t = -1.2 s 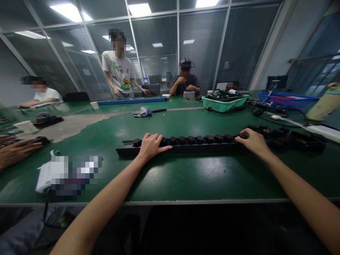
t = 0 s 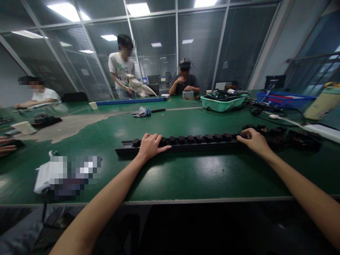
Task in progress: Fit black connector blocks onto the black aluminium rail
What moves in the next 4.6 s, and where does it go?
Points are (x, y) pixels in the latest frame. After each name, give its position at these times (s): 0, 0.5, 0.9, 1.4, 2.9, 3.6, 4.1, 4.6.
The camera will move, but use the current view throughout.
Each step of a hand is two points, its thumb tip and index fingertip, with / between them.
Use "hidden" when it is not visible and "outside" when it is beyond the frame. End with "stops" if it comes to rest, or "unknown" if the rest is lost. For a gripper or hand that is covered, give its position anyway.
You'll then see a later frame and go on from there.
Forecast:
black connector block: (244, 136) (245, 135) (247, 134) (249, 134) (267, 137) (272, 136) hidden hidden
right hand: (237, 137)/(242, 135) (238, 137)/(243, 135) (240, 137)/(245, 135) (242, 136)/(247, 134) (261, 139)/(267, 138) (274, 136)/(275, 136) (248, 133)/(244, 133) (226, 138)/(229, 135)

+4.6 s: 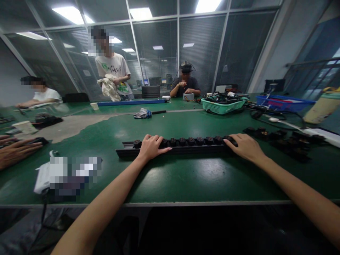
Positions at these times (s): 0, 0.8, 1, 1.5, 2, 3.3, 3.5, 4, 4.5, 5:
black connector block: (227, 140) (228, 139) (228, 139) (229, 140) (229, 140) (232, 139) stops

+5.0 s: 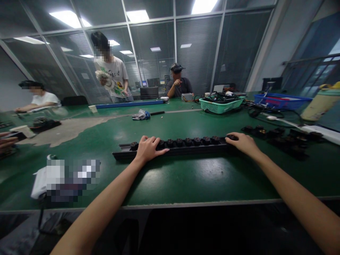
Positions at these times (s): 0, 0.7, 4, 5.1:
black connector block: (232, 137) (237, 138) (262, 133) hidden
right hand: (226, 139)/(227, 136) (230, 138)/(232, 136) (256, 133)/(261, 131) (213, 141)/(218, 141)

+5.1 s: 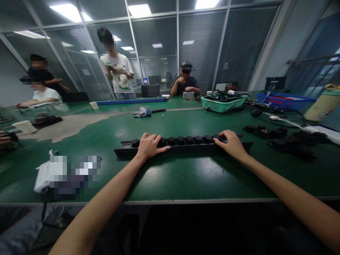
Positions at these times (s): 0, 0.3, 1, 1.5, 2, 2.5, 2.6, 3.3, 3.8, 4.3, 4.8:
right hand: (214, 139)/(219, 139) (215, 139)/(220, 139) (216, 139)/(221, 139) (216, 138)/(221, 139) (218, 138)/(222, 138) (218, 138)/(223, 139) (219, 138)/(223, 139) (221, 137)/(225, 137) stops

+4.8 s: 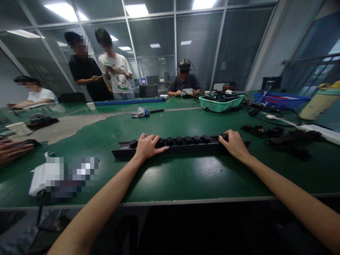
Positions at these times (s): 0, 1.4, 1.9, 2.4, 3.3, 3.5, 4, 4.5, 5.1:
black connector block: (225, 137) (229, 137) (229, 137) (230, 136) (233, 136) (233, 136) (235, 136) (236, 135) (238, 135)
right hand: (220, 137)/(224, 137) (223, 136)/(227, 136) (224, 136)/(228, 136) (225, 136)/(229, 136) (227, 135)/(232, 136) (227, 135)/(232, 136) (229, 135)/(234, 135) (231, 135)/(236, 136) (232, 134)/(238, 136)

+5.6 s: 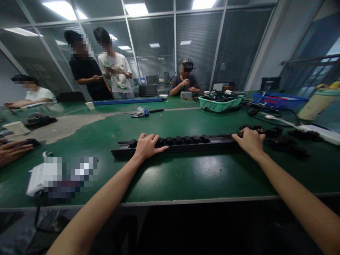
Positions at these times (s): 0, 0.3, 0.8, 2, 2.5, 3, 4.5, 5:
black connector block: (240, 135) (242, 135) (247, 134) hidden hidden hidden hidden hidden
right hand: (234, 134)/(240, 135) (236, 134)/(242, 134) (240, 133)/(247, 133) (270, 135)/(287, 133) (213, 139)/(213, 135) (201, 138)/(203, 137) (205, 137)/(208, 137) (207, 136)/(210, 136)

